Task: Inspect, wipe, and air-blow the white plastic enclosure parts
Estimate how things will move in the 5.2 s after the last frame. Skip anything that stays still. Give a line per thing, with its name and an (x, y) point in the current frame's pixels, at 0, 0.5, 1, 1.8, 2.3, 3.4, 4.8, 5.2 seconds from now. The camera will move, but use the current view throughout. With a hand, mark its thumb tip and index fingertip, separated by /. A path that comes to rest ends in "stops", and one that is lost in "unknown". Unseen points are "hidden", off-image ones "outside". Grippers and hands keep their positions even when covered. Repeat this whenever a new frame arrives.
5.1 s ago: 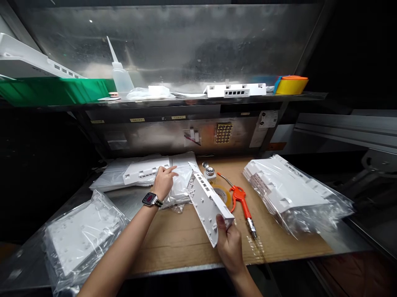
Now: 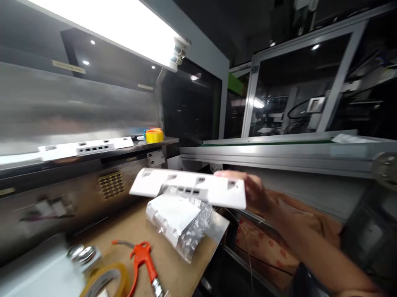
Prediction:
white plastic enclosure cover: (188, 187) hidden hidden outside outside outside hidden hidden
right hand: (233, 187)/(221, 177) outside outside outside outside outside outside outside

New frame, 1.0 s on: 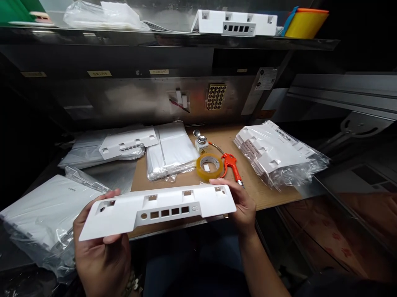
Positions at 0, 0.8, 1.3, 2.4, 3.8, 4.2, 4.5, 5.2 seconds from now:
white plastic enclosure cover: (160, 211) (187, 206) (183, 199) (174, 204) (187, 244) (186, 246) (186, 245) (195, 199)
left hand: (122, 224)/(107, 198) (153, 237)/(120, 201) (110, 208)/(143, 190) (103, 219)/(134, 195) unknown
right hand: (218, 195)/(218, 181) (223, 196)/(224, 181) (229, 198)/(236, 180) (233, 209)/(227, 190) (242, 197)/(240, 194) (245, 198)/(240, 193) (244, 198)/(239, 194) (228, 194)/(234, 189)

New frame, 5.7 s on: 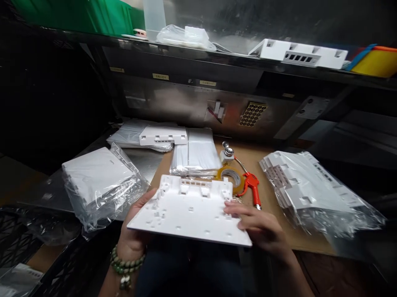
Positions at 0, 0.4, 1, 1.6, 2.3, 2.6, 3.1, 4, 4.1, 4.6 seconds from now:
white plastic enclosure cover: (191, 211) (170, 184) (174, 183) (181, 181) (180, 183) (181, 182) (167, 187) (183, 212) (184, 213) (184, 208)
small white wipe: (228, 178) (228, 176) (233, 148) (202, 172) (170, 223) (178, 217) (227, 192) (234, 167) (235, 168) (222, 169)
left hand: (157, 190)/(171, 187) (140, 178)/(153, 169) (148, 177)/(161, 168) (163, 177)/(163, 161) (170, 183)/(151, 157) (165, 186)/(156, 158) (134, 198)/(130, 166) (145, 221)/(159, 179) (148, 221)/(163, 182) (167, 220)/(160, 178)
right hand: (246, 228)/(238, 224) (226, 177)/(229, 180) (234, 148)/(233, 147) (205, 173)/(204, 173) (173, 227)/(166, 225) (183, 219)/(177, 217) (232, 196)/(228, 193) (238, 169)/(235, 167) (237, 170)/(234, 168) (225, 170)/(224, 170)

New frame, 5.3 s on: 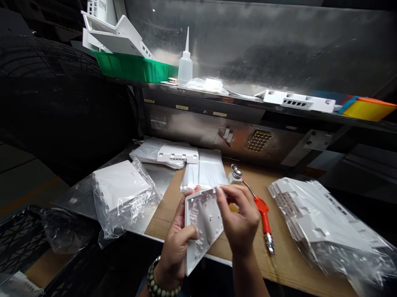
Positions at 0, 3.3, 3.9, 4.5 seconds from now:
white plastic enclosure cover: (203, 223) (187, 244) (272, 228) (259, 218)
small white wipe: (218, 189) (244, 203) hidden hidden
left hand: (201, 230)/(189, 190) (179, 229)/(181, 220) (215, 190)/(214, 186) (211, 177)/(208, 176)
right hand: (222, 192)/(220, 190) (263, 215)/(253, 213) (327, 250)/(296, 231) (293, 237)/(272, 227)

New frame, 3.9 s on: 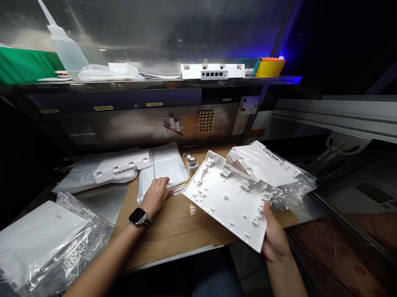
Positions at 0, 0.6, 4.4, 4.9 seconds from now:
white plastic enclosure cover: (231, 198) (218, 195) (268, 164) (268, 164)
clear plastic bag: (166, 167) (166, 173) (278, 173) (278, 173)
left hand: (173, 188)/(171, 184) (167, 176)/(165, 175) unknown
right hand: (264, 200)/(246, 193) (240, 202)/(228, 199) unknown

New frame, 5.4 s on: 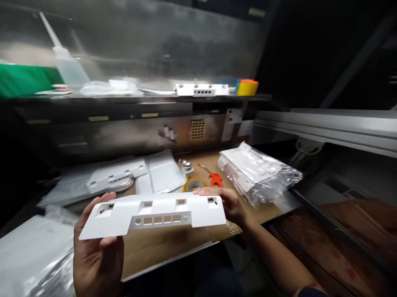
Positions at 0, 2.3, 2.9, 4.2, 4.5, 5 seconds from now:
white plastic enclosure cover: (155, 215) hidden (129, 249) (141, 233) (137, 234) (136, 229)
small white wipe: hidden (191, 194) (183, 207) (147, 248) (134, 262) (141, 284)
right hand: (211, 199)/(199, 195) (191, 198)/(191, 187) (182, 209)/(180, 206) (152, 245)/(149, 243) (139, 262)/(134, 261) (143, 277)/(140, 275)

